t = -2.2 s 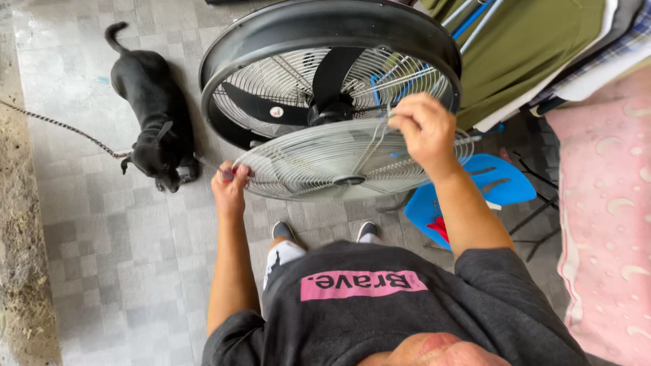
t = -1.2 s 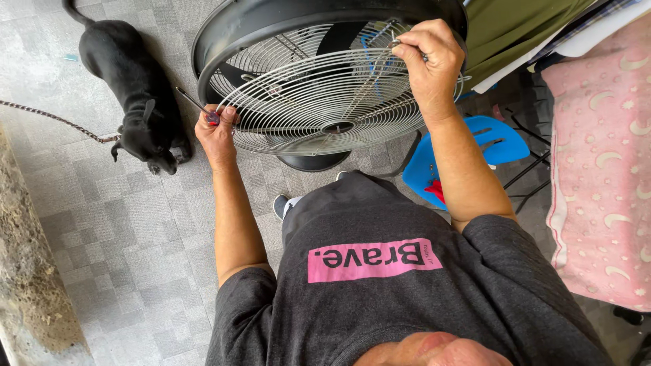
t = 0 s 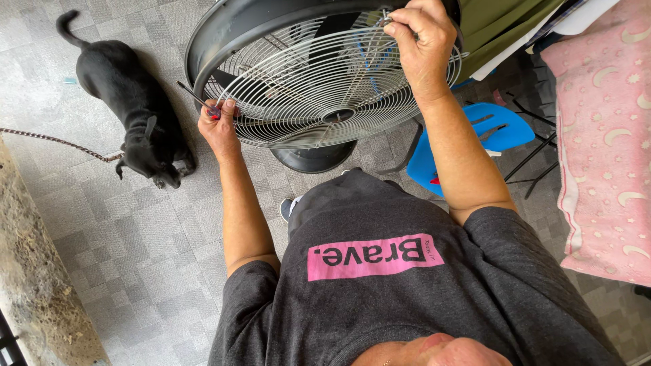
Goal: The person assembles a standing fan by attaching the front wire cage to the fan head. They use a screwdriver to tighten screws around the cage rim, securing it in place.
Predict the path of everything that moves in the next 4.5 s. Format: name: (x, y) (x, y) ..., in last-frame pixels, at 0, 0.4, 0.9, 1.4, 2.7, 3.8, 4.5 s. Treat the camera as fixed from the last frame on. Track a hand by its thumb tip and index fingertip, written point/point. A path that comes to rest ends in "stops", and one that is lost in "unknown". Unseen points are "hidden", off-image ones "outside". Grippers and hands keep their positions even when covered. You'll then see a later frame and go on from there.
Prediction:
round silver wire fan cage: (337, 100) (338, 99) (338, 105) (344, 97) (372, 88) (370, 91) (364, 82)
red-handled screwdriver: (207, 107) (208, 104) (214, 101) (226, 91) (372, 14) (364, 13) (363, 86)
left hand: (231, 98)/(228, 109) (230, 95)/(226, 103) (231, 92)/(227, 94) (239, 80)/(220, 75) (366, 16)/(368, 2) (370, 8)/(363, 2) (371, 101)/(366, 98)
right hand: (387, 23)/(393, 18) (391, 28)/(398, 2) (381, 37)/(388, 4) (385, 28)/outside (379, 15)/(386, 1) (375, 5)/(380, 4) (372, 2)/(379, 4)

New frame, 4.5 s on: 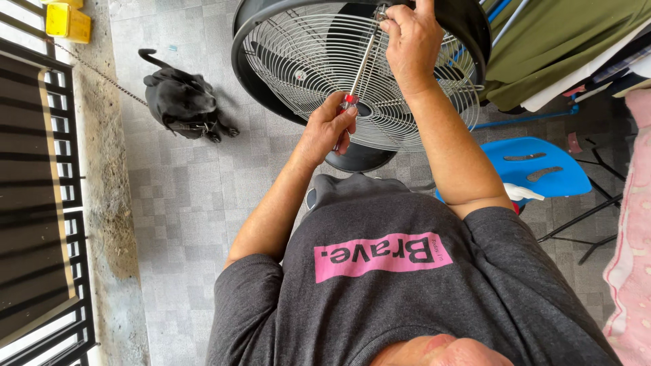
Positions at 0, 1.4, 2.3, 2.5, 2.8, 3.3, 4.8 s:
round silver wire fan cage: (362, 89) (363, 100) (364, 104) (363, 105) (367, 105) stops
red-handled screwdriver: (353, 91) (360, 92) (360, 93) (359, 95) (370, 92) (363, 92) (363, 93)
left hand: (355, 107)/(356, 103) (348, 99)/(369, 95) (355, 100)/(364, 96) (359, 104)/(353, 93) (366, 115)/(366, 89) (368, 108)/(362, 88) (364, 111)/(360, 83)

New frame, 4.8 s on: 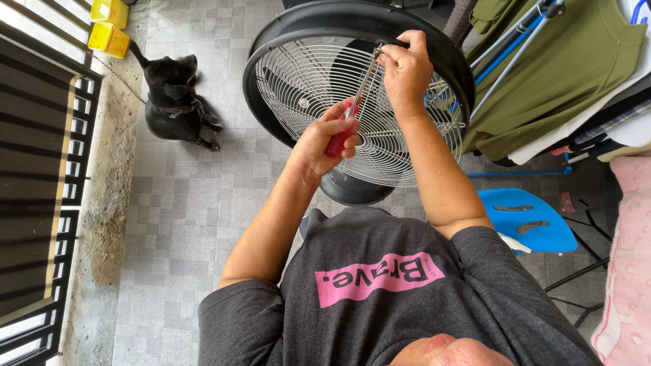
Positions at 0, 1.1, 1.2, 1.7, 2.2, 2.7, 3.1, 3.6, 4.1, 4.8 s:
round silver wire fan cage: (361, 119) (360, 117) (360, 117) (361, 116) (360, 119) (362, 121) (361, 118) (360, 117) (343, 117) (330, 113)
red-handled screwdriver: (354, 106) (358, 100) (356, 104) (359, 101) (357, 104) (357, 104) (357, 101) (357, 99) (312, 115) (266, 61)
left hand: (352, 121)/(353, 97) (361, 132)/(353, 93) (360, 132)/(350, 93) (361, 131)/(353, 95) (354, 126)/(352, 94) (362, 127)/(360, 100) (355, 119)/(363, 98) (359, 120)/(362, 93) (311, 130)/(299, 106) (281, 64)/(266, 64)
right hand: (384, 51)/(383, 51) (381, 50)/(382, 48) (380, 51)/(383, 48) (380, 49)/(382, 47) (378, 50)/(380, 47) (381, 48)/(381, 47) (382, 45)/(382, 45) (384, 43)/(383, 44) (372, 51)/(376, 42) (362, 54)/(365, 46)

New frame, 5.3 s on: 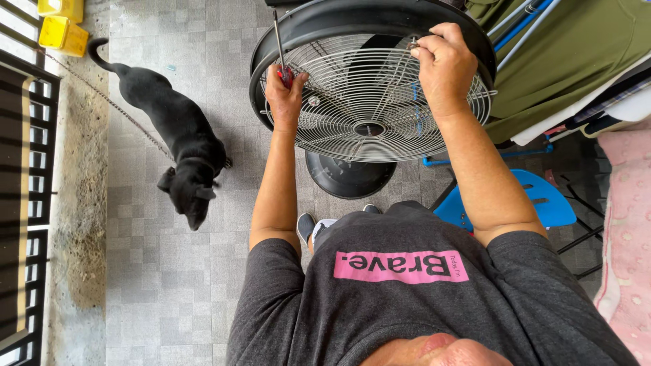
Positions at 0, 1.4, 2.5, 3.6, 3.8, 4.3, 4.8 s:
round silver wire fan cage: (372, 114) (389, 113) (404, 113) (406, 115) (407, 115) (406, 114) (418, 110)
red-handled screwdriver: (284, 67) (382, 119) (395, 108) (401, 101) (398, 100) (406, 103) (408, 101)
left hand: (307, 72)/(287, 76) (386, 126)/(385, 131) (395, 111)/(397, 116) (411, 120)/(401, 96) (405, 124)/(393, 94) (411, 121)/(405, 95) (416, 127)/(405, 95)
right hand: (416, 50)/(421, 45) (407, 45)/(413, 46) (410, 44)/(414, 46) (407, 44)/(415, 43) (409, 47)/(417, 23) (407, 47)/(411, 29) (424, 48)/(438, 33)

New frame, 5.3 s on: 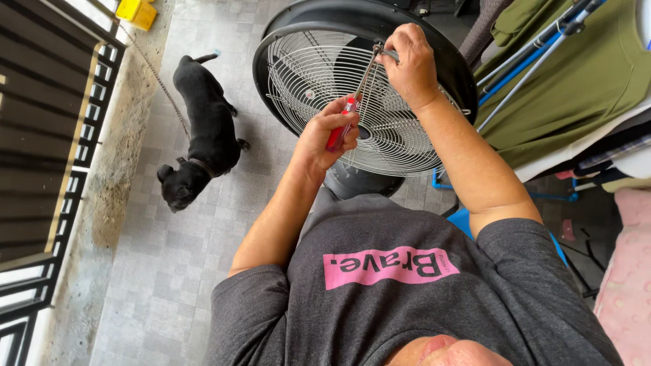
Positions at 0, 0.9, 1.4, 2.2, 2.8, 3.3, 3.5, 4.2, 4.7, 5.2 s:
left hand: (352, 115)/(358, 96) (355, 119)/(353, 90) (353, 118)/(348, 90) (351, 116)/(344, 83) (351, 112)/(342, 100) (350, 119)/(349, 98) (353, 123)/(348, 94) (352, 116)/(341, 87) (351, 115)/(346, 95) (350, 111)/(349, 85)
right hand: (379, 55)/(391, 47) (377, 51)/(381, 29) (378, 49)/(383, 32) (374, 49)/(370, 40) (373, 49)/(373, 31) (373, 45)/(380, 34) (373, 45)/(380, 32) (373, 42)/(380, 30) stops

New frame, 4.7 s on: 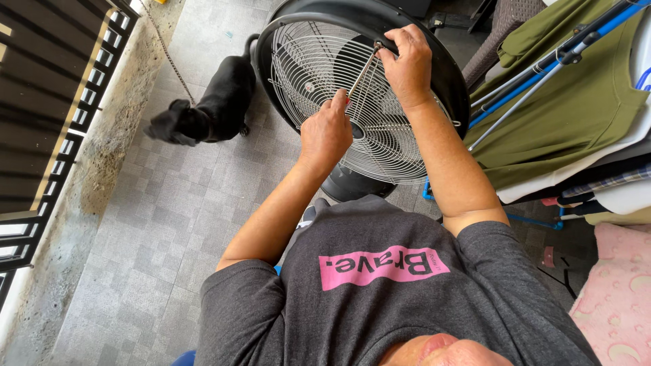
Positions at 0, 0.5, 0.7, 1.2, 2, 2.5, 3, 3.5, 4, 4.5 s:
left hand: (346, 116)/(344, 94) (345, 111)/(348, 86) (348, 120)/(345, 84) (341, 114)/(340, 87) (343, 111)/(343, 81) (344, 111)/(351, 77) (342, 109)/(349, 88) (343, 114)/(342, 74) (346, 111)/(348, 82) (341, 112)/(342, 83)

